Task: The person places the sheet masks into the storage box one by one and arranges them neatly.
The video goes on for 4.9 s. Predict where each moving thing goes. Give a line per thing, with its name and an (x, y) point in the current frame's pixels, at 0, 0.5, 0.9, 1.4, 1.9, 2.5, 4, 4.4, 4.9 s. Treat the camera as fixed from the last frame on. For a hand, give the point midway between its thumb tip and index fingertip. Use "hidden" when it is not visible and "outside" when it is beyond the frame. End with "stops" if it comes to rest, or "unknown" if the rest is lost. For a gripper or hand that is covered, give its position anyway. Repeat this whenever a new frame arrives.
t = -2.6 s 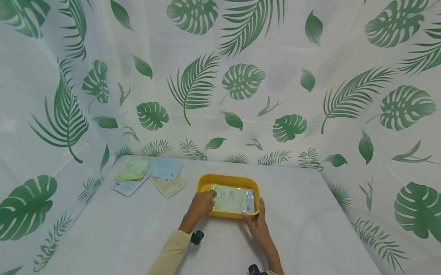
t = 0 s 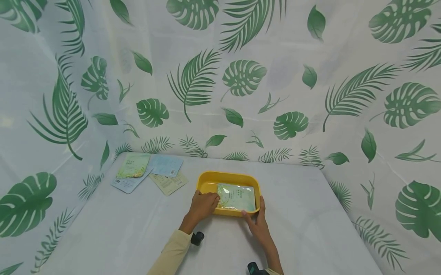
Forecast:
blue floral sheet mask packet: (130, 181) (130, 181) (130, 181) (130, 181) (130, 181) (130, 181) (140, 184) (146, 177) (147, 192)
left hand: (226, 199) (226, 199) (226, 199) (224, 200) (224, 198) (199, 185) (154, 192) (148, 179) (144, 194)

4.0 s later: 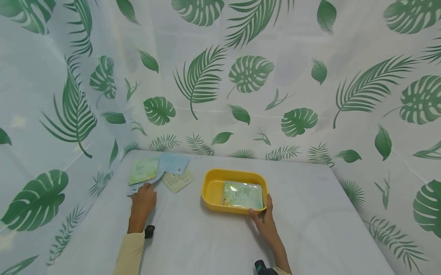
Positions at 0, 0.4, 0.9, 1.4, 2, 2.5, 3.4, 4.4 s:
blue floral sheet mask packet: (147, 182) (153, 175) (154, 190) (153, 194) (150, 189) (180, 188) (212, 186) (238, 194)
left hand: (161, 190) (155, 177) (151, 191) (151, 194) (142, 186) (172, 184) (209, 175) (230, 192)

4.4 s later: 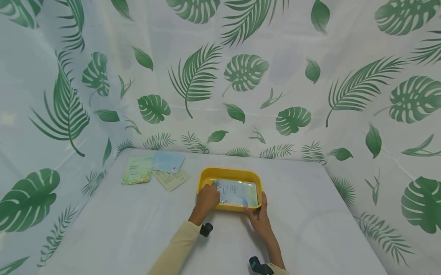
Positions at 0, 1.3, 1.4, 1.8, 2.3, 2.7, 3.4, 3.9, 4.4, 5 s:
light blue and yellow sheet mask packet: (168, 162) (168, 162) (168, 162) (168, 162) (168, 162) (168, 162) (168, 162) (168, 162) (168, 162) (170, 172)
left hand: (225, 190) (232, 191) (232, 191) (232, 191) (233, 190) (230, 188) (210, 181) (191, 177) (187, 176) (181, 192)

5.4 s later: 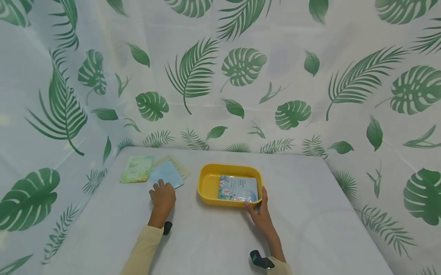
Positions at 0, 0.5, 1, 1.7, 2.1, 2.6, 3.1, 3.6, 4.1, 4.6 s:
light blue and yellow sheet mask packet: (166, 176) (166, 174) (165, 172) (166, 166) (171, 166) (181, 166) (208, 176) (233, 189) (236, 190) (238, 190)
left hand: (178, 191) (180, 182) (180, 180) (176, 172) (175, 168) (184, 166) (206, 170) (222, 178) (229, 186) (228, 186)

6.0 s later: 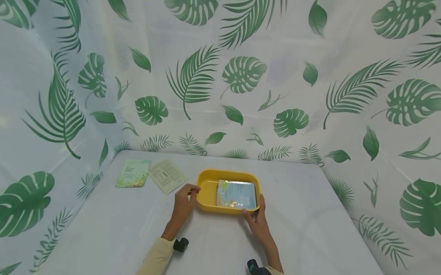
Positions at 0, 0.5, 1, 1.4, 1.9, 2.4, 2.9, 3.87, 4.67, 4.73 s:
pale green sheet mask packet: (134, 173) (134, 173) (133, 173) (134, 178) (132, 182) (134, 187) (133, 188) (136, 187) (153, 180) (153, 175)
left hand: (205, 188) (155, 188) (146, 185) (145, 190) (141, 193) (142, 192) (138, 194) (139, 191) (159, 176) (160, 175)

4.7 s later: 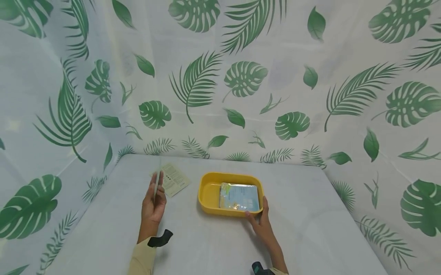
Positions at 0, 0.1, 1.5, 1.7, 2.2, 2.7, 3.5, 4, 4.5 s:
pale green sheet mask packet: (157, 182) (157, 177) (227, 196) (230, 197) (239, 198) stops
left hand: (163, 178) (164, 177) (230, 190) (230, 190) (232, 196) stops

